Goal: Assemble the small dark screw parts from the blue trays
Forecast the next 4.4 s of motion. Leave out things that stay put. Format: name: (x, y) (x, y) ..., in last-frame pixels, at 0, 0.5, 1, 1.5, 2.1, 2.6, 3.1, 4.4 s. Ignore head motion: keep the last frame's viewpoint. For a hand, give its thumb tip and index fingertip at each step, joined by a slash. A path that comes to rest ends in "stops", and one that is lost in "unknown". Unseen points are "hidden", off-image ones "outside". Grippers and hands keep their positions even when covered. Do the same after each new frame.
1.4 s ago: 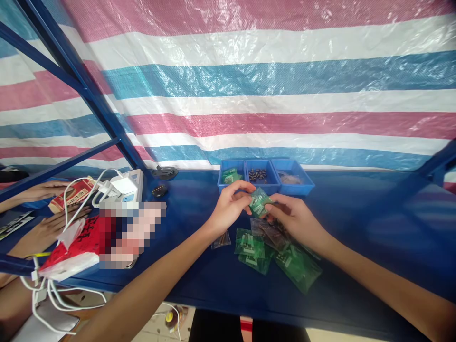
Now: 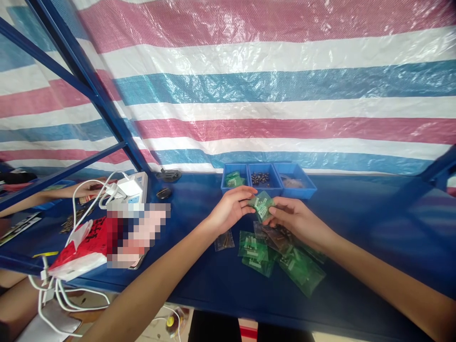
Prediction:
small bagged green circuit board: (261, 204) (266, 202) (257, 197) (237, 180) stops
left hand: (254, 195)/(256, 193) (268, 215)/(266, 197) (258, 201)/(261, 191) (232, 183)/(233, 169) (242, 192)/(239, 181) (258, 207)/(260, 204) (265, 220)/(271, 219) (264, 205)/(267, 204)
right hand: (268, 207)/(266, 214) (271, 203)/(271, 211) (271, 202)/(265, 196) (268, 209)/(263, 210) (267, 217)/(266, 221) (269, 213)/(268, 217) (271, 204)/(271, 212) (270, 207)/(270, 213)

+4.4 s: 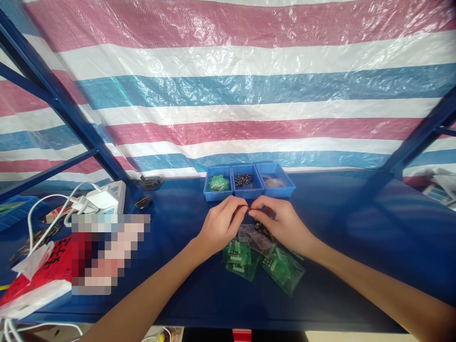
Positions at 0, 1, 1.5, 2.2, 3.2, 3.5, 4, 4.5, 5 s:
left hand: (244, 209)/(247, 207) (240, 213)/(243, 218) (241, 216)/(244, 216) (238, 211)/(242, 212) (248, 214)/(249, 211) (251, 217)/(249, 208) (250, 216)/(250, 211) (248, 212)/(250, 210) (248, 214)/(243, 218)

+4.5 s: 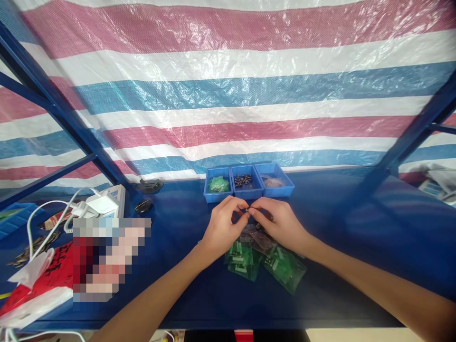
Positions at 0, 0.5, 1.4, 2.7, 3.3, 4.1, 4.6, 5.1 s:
small dark screw part: (247, 210) (247, 213) (249, 208) (249, 210) (251, 212) (250, 214) (247, 180) hidden
left hand: (248, 212)/(250, 210) (249, 215)/(244, 219) (247, 207)/(250, 210) (253, 212)/(249, 221) (255, 217)/(254, 215) (255, 218)/(247, 216) (239, 210)/(241, 212) (241, 214)/(242, 215)
right hand: (251, 209)/(251, 216) (250, 210)/(250, 220) (250, 213)/(251, 215) (254, 212)/(249, 214) (254, 213)/(251, 215) (251, 210)/(254, 216) (251, 181)/(252, 186) (255, 216)/(256, 224)

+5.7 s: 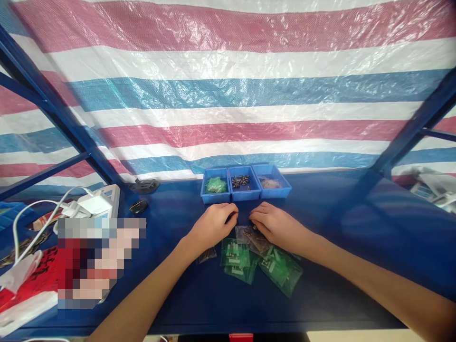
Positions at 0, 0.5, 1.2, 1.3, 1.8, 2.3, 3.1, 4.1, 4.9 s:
right hand: (253, 221)/(249, 226) (253, 218)/(245, 217) (256, 215)/(244, 209) (257, 214)/(245, 208) (257, 216)/(249, 213) (258, 219)/(249, 222) (257, 220)/(244, 219) (250, 218)/(245, 211) (249, 214)/(246, 216)

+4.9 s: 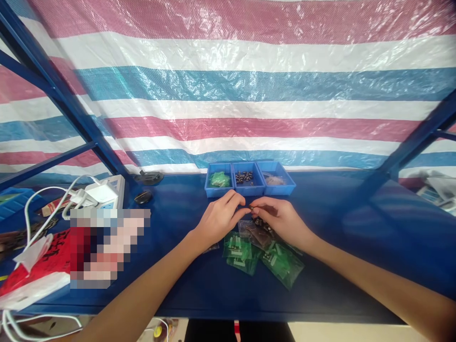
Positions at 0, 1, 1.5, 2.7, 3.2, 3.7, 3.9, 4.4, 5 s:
green circuit board in clear bag: (237, 247) (237, 247) (237, 247) (237, 247) (237, 247) (237, 247) (237, 247) (237, 247) (236, 228)
left hand: (248, 210)/(245, 208) (249, 211)/(257, 205) (248, 207)/(255, 205) (251, 208)/(257, 204) (252, 206)/(250, 218) (238, 202)/(241, 202) (242, 207)/(244, 207) (246, 225)/(244, 214) (235, 237)/(232, 216)
right hand: (253, 207)/(250, 209) (253, 208)/(253, 213) (252, 210)/(252, 217) (259, 208)/(256, 212) (257, 210)/(252, 211) (252, 184)/(247, 173) (259, 208)/(252, 201) (257, 220)/(255, 220) (289, 241)/(275, 215)

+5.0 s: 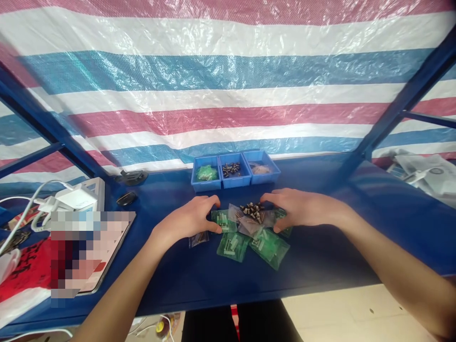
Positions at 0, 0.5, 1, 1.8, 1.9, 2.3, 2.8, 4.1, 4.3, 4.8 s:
left hand: (223, 229)/(220, 209) (240, 211)/(242, 201) (240, 210)/(240, 206) (237, 206)/(238, 205) (237, 205)/(237, 205) (236, 206)/(238, 205) (243, 211)/(243, 207) (239, 202)/(243, 201) (240, 200)/(242, 201) (238, 199)/(239, 207)
right hand: (274, 226)/(261, 204) (258, 210)/(251, 202) (251, 202)/(249, 207) (251, 199)/(247, 203) (250, 200)/(244, 201) (248, 199)/(245, 202) (245, 201)/(244, 197) (243, 201)/(245, 211) (243, 203)/(243, 205) (242, 204)/(243, 207)

